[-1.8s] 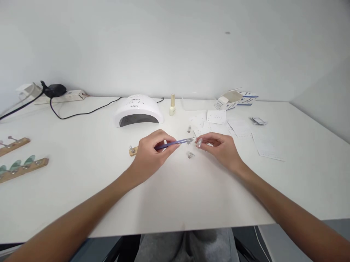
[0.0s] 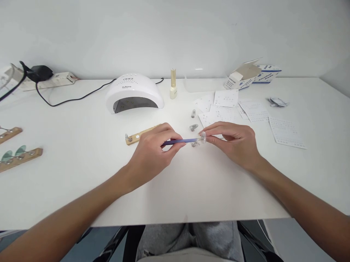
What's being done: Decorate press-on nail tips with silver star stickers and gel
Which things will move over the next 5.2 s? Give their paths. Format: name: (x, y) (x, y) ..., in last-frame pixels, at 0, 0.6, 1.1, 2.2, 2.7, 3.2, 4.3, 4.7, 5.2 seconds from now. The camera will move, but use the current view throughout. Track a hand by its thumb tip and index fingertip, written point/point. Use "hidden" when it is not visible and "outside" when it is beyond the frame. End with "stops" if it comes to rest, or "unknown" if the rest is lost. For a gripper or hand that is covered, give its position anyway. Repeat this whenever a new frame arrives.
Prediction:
purple tweezers: (180, 141) (181, 141) (182, 124) (155, 125) (155, 124) (114, 96) (89, 96) (93, 97) (93, 93)
silver nail tip on metal stand: (202, 138) (203, 138) (202, 136) (190, 167) (189, 168) (189, 164) (133, 137) stops
left hand: (181, 141)/(183, 144) (182, 142)/(182, 145) (179, 134)/(186, 131) (173, 125)/(157, 123) (176, 130)/(161, 128) (139, 93)/(120, 100) (82, 77)/(82, 88) (86, 77)/(86, 89) (94, 79)/(91, 91)
right hand: (205, 136)/(203, 138) (205, 136)/(203, 139) (205, 137)/(203, 138) (192, 170)/(187, 167) (192, 171)/(186, 170) (192, 166)/(187, 165) (131, 139)/(133, 137) (132, 138)/(134, 137) (170, 113)/(165, 107)

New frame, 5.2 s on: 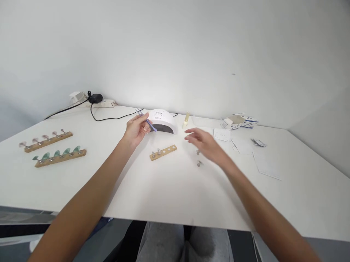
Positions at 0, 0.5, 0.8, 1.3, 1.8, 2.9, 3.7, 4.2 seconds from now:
purple tweezers: (147, 120) (176, 136) (186, 146) (187, 152) (192, 156) (194, 160) stops
silver star sticker sheet: (214, 150) (212, 149) (216, 153) (228, 136) (209, 149) stops
left hand: (151, 114)/(146, 119) (181, 129)/(175, 133) (191, 145)/(185, 145) (192, 147)/(188, 149) (193, 158)/(186, 166) (195, 162)/(184, 167) stops
right hand: (190, 138)/(186, 134) (212, 151)/(220, 139) (213, 151)/(217, 143) (226, 137)/(227, 140) (209, 150)/(228, 160) (210, 150)/(218, 160) (209, 151)/(209, 156) (209, 151)/(208, 155)

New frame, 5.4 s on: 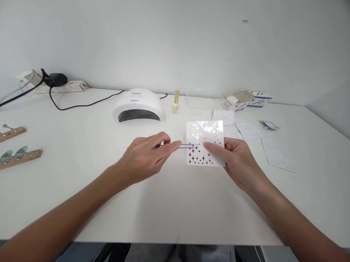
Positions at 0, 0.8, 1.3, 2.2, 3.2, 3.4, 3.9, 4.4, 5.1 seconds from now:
purple tweezers: (175, 146) (175, 142) (167, 136) (175, 148) (176, 150) (176, 151) (176, 152) (157, 129) (159, 137)
silver star sticker sheet: (205, 143) (212, 136) (223, 129) (226, 133) stops
silver nail tip on metal stand: hidden (192, 158) (192, 158) (198, 147) (197, 147) (197, 147) (200, 145) (185, 164) (177, 175)
left hand: (169, 147)/(179, 145) (168, 143)/(177, 144) (169, 139)/(172, 135) (178, 150)/(177, 150) (179, 151)/(178, 153) (179, 151)/(178, 153) (179, 152)/(179, 154) (168, 133)/(162, 130) (176, 142)/(163, 143)
right hand: (207, 143)/(206, 150) (216, 137)/(220, 143) (220, 139)/(221, 136) (196, 148)/(196, 147) (200, 147)/(198, 145) (200, 147)/(198, 145) (200, 146)/(199, 143) (186, 168)/(186, 165) (183, 176)/(181, 176)

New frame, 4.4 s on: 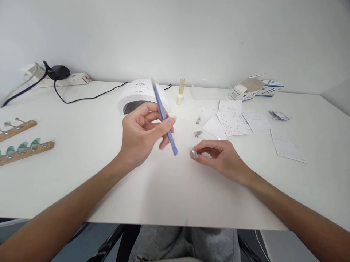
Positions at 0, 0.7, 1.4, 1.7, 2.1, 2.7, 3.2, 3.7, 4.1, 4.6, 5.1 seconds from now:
purple tweezers: (165, 119) (167, 126) (144, 107) (116, 92) (114, 98) (117, 99) (114, 94) (121, 94) (173, 135) (176, 135) (184, 145)
silver star sticker sheet: (234, 124) (234, 124) (234, 124) (234, 124) (234, 124) (234, 124) (234, 124) (234, 124) (232, 123) (264, 101) (214, 136)
silver nail tip on metal stand: (194, 154) (187, 164) (187, 165) (190, 156) (150, 137) (148, 137) (145, 132) (142, 132) stops
left hand: (176, 122)/(170, 119) (184, 131)/(171, 132) (165, 107)/(149, 112) (129, 80)/(119, 92) (117, 84)/(110, 95) (118, 84)/(111, 93) (117, 82)/(111, 91) (128, 86)/(123, 91) (181, 128)/(176, 128) (183, 134)/(182, 131) (186, 148)/(185, 151)
right hand: (194, 158)/(193, 155) (190, 165)/(188, 166) (189, 165)/(187, 165) (189, 158)/(189, 156) (151, 140)/(153, 139) (146, 139)/(149, 138) (146, 136)/(148, 135) (212, 110)/(208, 109) (233, 120)/(239, 115) (251, 108)/(246, 111) (209, 143)/(210, 149)

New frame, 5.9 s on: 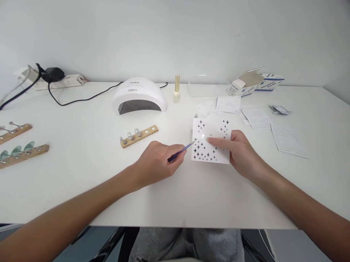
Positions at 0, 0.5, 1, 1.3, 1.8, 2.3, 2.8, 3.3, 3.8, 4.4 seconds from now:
purple tweezers: (180, 152) (180, 152) (180, 152) (181, 152) (179, 150) (180, 138) (180, 138) (175, 131) (168, 126) (168, 127)
silver star sticker sheet: (211, 140) (211, 141) (211, 141) (210, 141) (209, 140) (213, 137) (214, 138) (216, 135) (237, 118) (237, 124)
left hand: (182, 152)/(177, 161) (183, 152)/(174, 163) (183, 152)/(177, 162) (183, 153)/(178, 161) (182, 150)/(177, 160) (175, 139)/(187, 131) (169, 138)/(183, 136) (170, 134)/(183, 129) (170, 129)/(172, 129) (169, 129)/(172, 130)
right hand: (208, 137)/(217, 151) (209, 137)/(217, 151) (207, 138)/(216, 149) (207, 139)/(211, 146) (207, 138)/(210, 148) (209, 136)/(212, 150) (209, 135)/(212, 150) (216, 131)/(214, 145) (241, 112)/(250, 108) (192, 134)/(194, 132)

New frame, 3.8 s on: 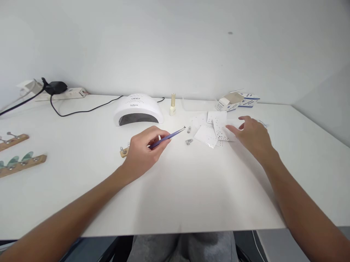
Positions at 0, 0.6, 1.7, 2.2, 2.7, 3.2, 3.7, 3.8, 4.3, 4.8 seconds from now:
purple tweezers: (167, 138) (167, 138) (173, 151) (174, 152) (172, 146) (163, 139) (166, 142) (168, 143) (163, 139) (130, 116)
silver nail tip on metal stand: (189, 141) (185, 143) (193, 149) (192, 151) (192, 150) (181, 164) (176, 170) (176, 171) (173, 170) (170, 167)
left hand: (168, 140)/(170, 140) (167, 140)/(170, 141) (176, 152)/(175, 155) (175, 153)/(175, 156) (175, 149)/(178, 149) (170, 133)/(162, 129) (176, 142)/(164, 136) (178, 144)/(166, 137) (175, 142)/(160, 136) (133, 105)/(125, 108)
right hand: (227, 125)/(234, 122) (186, 144)/(188, 142) (189, 154)/(187, 150) (190, 154)/(188, 150) (189, 153)/(187, 150) (184, 170)/(179, 168) (181, 175)/(176, 172) (181, 175)/(176, 173) (181, 176)/(177, 173) (182, 164)/(181, 161)

